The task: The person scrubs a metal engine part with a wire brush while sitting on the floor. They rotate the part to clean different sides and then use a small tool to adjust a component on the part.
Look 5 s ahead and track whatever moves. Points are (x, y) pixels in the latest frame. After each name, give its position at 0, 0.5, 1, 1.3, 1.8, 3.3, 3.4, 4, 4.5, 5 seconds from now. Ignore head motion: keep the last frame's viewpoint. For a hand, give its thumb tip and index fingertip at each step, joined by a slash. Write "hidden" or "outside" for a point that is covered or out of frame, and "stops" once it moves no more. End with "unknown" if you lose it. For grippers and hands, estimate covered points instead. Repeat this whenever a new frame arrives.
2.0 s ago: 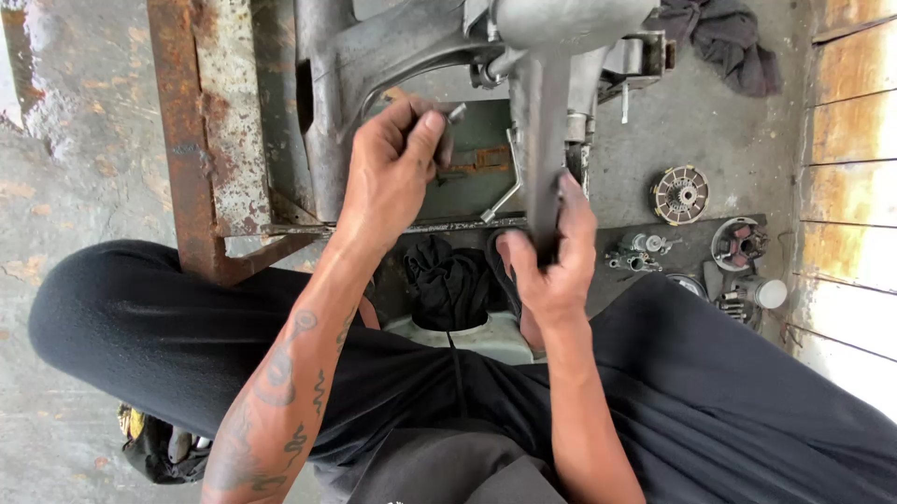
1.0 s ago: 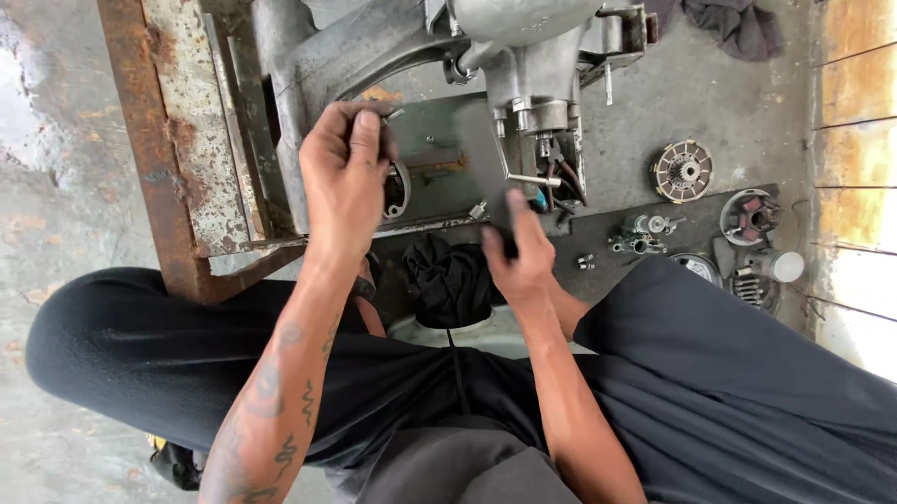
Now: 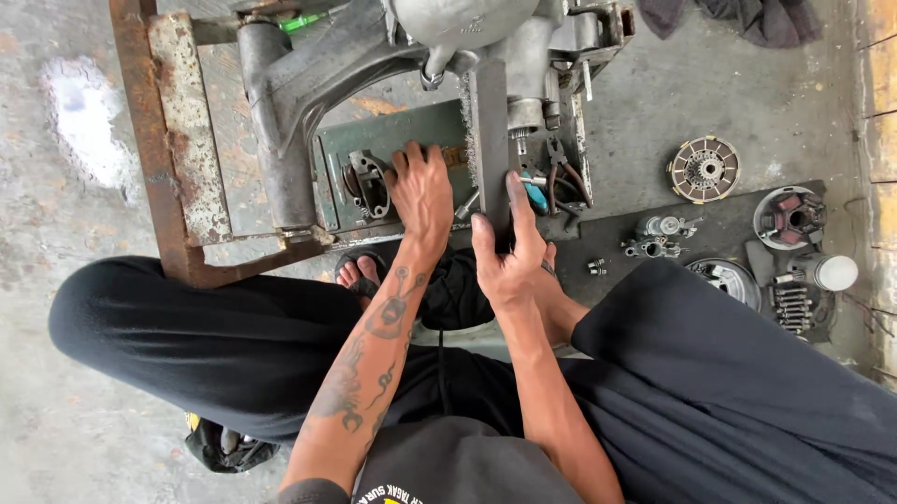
wire brush: (489, 151) (491, 145) (457, 149) (443, 164) (445, 163) (215, 83) (243, 172) (268, 123) (282, 187) (232, 96)
round metal engine part with spring (gear selector): (367, 185) (367, 185) (366, 187) (372, 182) (404, 200) (214, 140) (186, 123) (223, 136) (190, 137) (231, 156)
left hand: (426, 159)/(433, 162) (445, 173)/(440, 158) (388, 200)/(349, 194) (389, 196)/(356, 189) (410, 227)/(412, 195) (171, 102)/(215, 118) (117, 84)/(170, 115) (165, 95)/(210, 126) (123, 102)/(176, 138) (136, 104)/(201, 99)
right hand: (480, 214)/(512, 176) (479, 208)/(510, 166) (449, 214)/(476, 174) (439, 220)/(465, 179) (440, 225)/(460, 192) (268, 176)/(249, 115) (276, 243)/(261, 191) (307, 214)/(294, 159) (309, 256)/(309, 207) (287, 198)/(265, 138)

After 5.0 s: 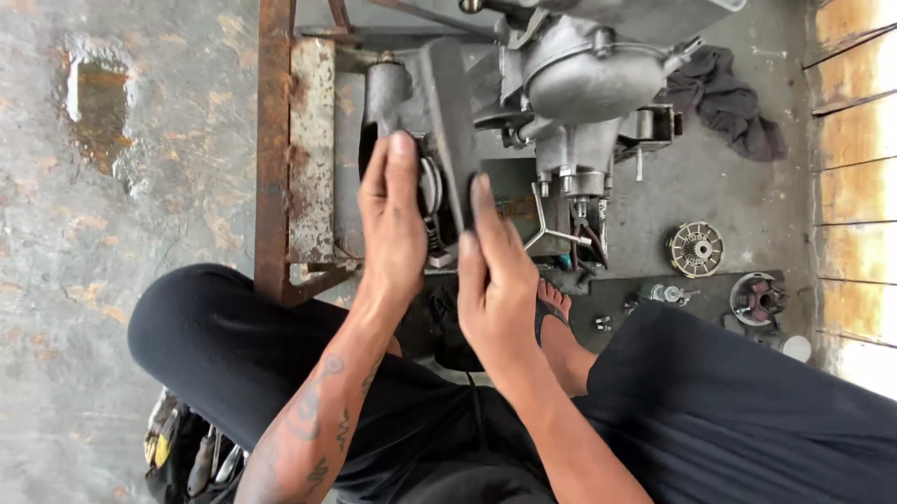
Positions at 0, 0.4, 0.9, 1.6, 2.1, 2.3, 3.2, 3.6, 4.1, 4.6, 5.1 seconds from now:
wire brush: (453, 140) (466, 210) (440, 141) (414, 204) (500, 141) (487, 111) (477, 168) (501, 129) (497, 198) (507, 170) (496, 168)
round metal engine part with spring (gear selector): (429, 190) (363, 170) (402, 189) (377, 183) (428, 183) (443, 192) (448, 195) (446, 185) (410, 158) (388, 149) (398, 146)
left hand: (380, 133)/(412, 136) (296, 113)/(357, 105) (369, 134)/(409, 126) (345, 137)/(381, 134) (380, 142)/(425, 159) (416, 157)/(440, 174) (432, 155)/(443, 159) (425, 145)/(452, 153) (384, 126)/(403, 110) (389, 130)/(377, 109) (390, 139)/(374, 125)
right hand: (470, 237)/(475, 182) (483, 285)/(487, 240) (470, 234)/(478, 186) (459, 284)/(458, 230) (481, 226)/(487, 183) (496, 205)/(505, 159) (503, 244)/(509, 199) (521, 224)/(529, 174) (519, 264)/(531, 216) (521, 264)/(542, 207) (503, 252)/(524, 195)

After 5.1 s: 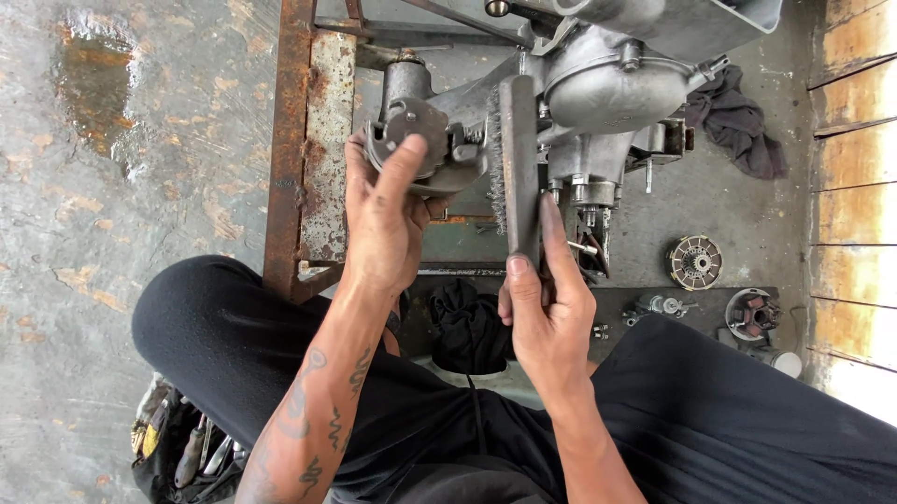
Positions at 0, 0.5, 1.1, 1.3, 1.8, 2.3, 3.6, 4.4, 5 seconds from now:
wire brush: (519, 175) (468, 157) (529, 118) (471, 177) (499, 182) (533, 148) (508, 156) (547, 181) (594, 136)
round metal engine part with spring (gear selector): (421, 147) (406, 156) (419, 147) (407, 147) (411, 148) (439, 155) (457, 154) (453, 155) (435, 174)
left hand: (415, 140)/(396, 123) (431, 156)/(379, 132) (429, 136)/(388, 106) (413, 130)/(380, 121) (400, 124)/(381, 122) (412, 128)/(404, 106) (496, 179)/(437, 117) (444, 165)/(412, 107) (379, 137)/(422, 104)
right hand: (521, 260)/(546, 204) (455, 236)/(491, 182) (510, 210)/(550, 144) (464, 256)/(496, 198) (488, 245)/(519, 199) (518, 232)/(557, 171) (496, 232)/(532, 173) (530, 255)/(572, 196) (571, 219)/(621, 142)

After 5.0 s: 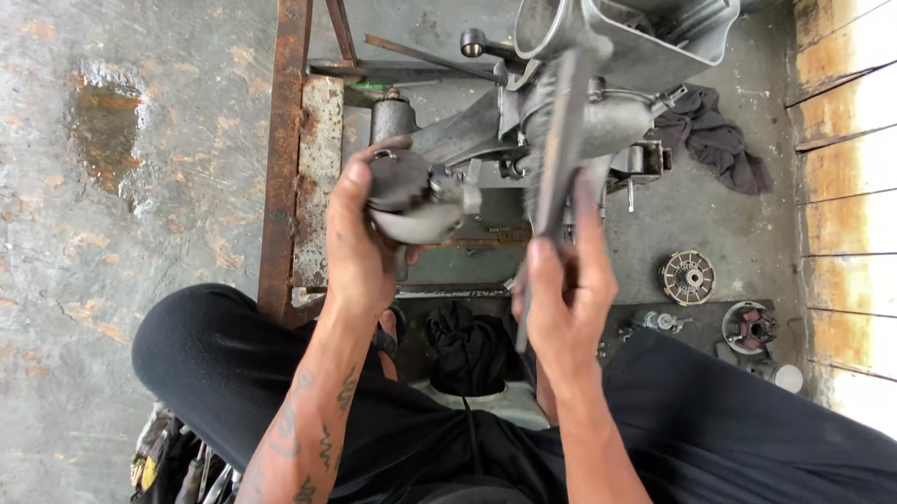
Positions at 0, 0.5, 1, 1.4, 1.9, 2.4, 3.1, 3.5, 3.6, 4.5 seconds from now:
wire brush: (558, 161) (515, 158) (480, 197) (524, 153) (482, 163) (482, 134) (483, 143) (560, 101) (564, 120) (520, 131)
round metal engine part with spring (gear selector): (416, 199) (395, 199) (417, 199) (419, 197) (419, 209) (430, 210) (424, 213) (450, 216) (429, 205) (418, 202)
left hand: (362, 167)/(403, 135) (341, 150)/(411, 165) (374, 171)/(399, 177) (379, 163)/(395, 167) (463, 215)/(386, 172) (475, 228)/(399, 176) (466, 229)/(391, 172) (483, 230)/(419, 174) (458, 219)/(398, 168) (430, 217)/(394, 161)
right hand: (541, 237)/(584, 166) (503, 246)/(539, 175) (468, 264)/(507, 206) (504, 230)/(552, 172) (485, 238)/(507, 174) (498, 212)/(513, 157) (504, 218)/(517, 159) (544, 192)/(584, 137) (570, 211)/(597, 142) (524, 225)/(551, 153)

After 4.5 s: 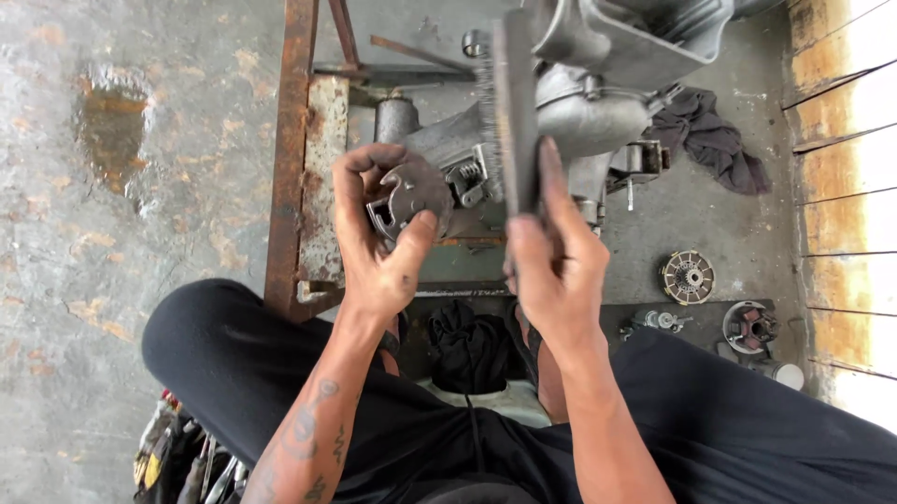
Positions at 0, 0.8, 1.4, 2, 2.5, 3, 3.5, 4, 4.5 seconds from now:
wire brush: (514, 126) (429, 139) (538, 158) (416, 228) (420, 209) (406, 208) (398, 217) (404, 200) (404, 212)
round metal engine part with spring (gear selector): (418, 196) (401, 190) (433, 199) (350, 197) (344, 213) (367, 221) (358, 221) (370, 219) (363, 220)
left hand: (430, 210)/(395, 157) (382, 177)/(391, 185) (432, 187)/(396, 160) (287, 154)/(359, 140) (246, 181)/(338, 165) (307, 165)/(396, 170) (303, 151)/(395, 177) (318, 167)/(386, 183) (306, 161)/(408, 179)
right hand: (520, 216)/(545, 147) (442, 216)/(469, 149) (534, 235)/(530, 180) (448, 308)/(456, 237) (448, 297)/(459, 227) (433, 282)/(439, 224) (436, 286)/(430, 225) (432, 282)/(438, 227) (430, 294)/(438, 233)

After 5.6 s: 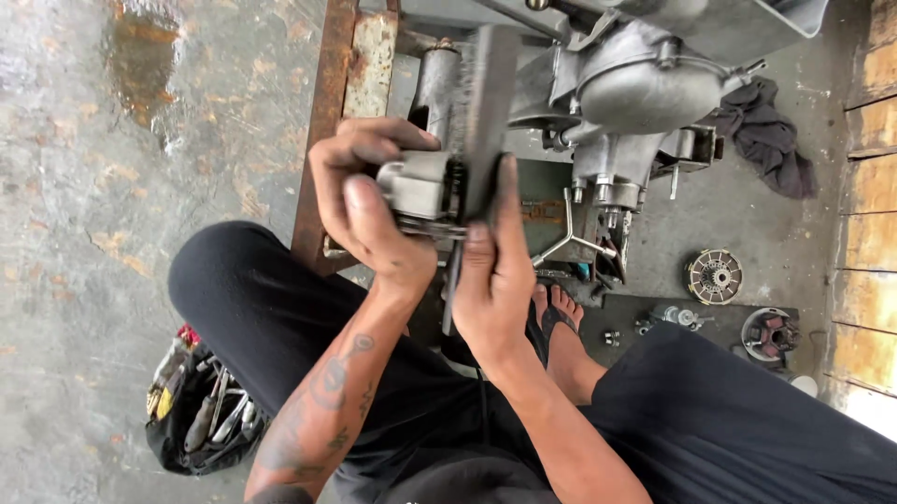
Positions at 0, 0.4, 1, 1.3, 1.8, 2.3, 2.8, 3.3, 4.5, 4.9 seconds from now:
wire brush: (481, 140) (482, 207) (451, 182) (528, 173) (457, 165) (529, 107) (556, 128) (566, 145) (497, 166) (521, 165)
round metal engine part with spring (gear selector): (421, 192) (356, 155) (399, 179) (422, 181) (437, 201) (477, 206) (482, 202) (474, 167) (452, 185) (445, 175)
left hand: (355, 179)/(386, 163) (268, 143)/(313, 126) (320, 166)/(398, 141) (340, 114)/(425, 132) (399, 102)/(462, 115) (440, 117)/(512, 173) (430, 130)/(509, 175) (402, 116)/(486, 110) (450, 197)/(454, 152) (406, 159)/(449, 138)
right hand: (478, 227)/(511, 169) (456, 287)/(508, 218) (437, 250)/(473, 184) (518, 238)/(524, 186) (479, 240)/(494, 173) (530, 229)/(554, 159) (545, 234)/(566, 169) (501, 209)/(509, 216) (512, 241)/(525, 165) (543, 248)/(558, 175)

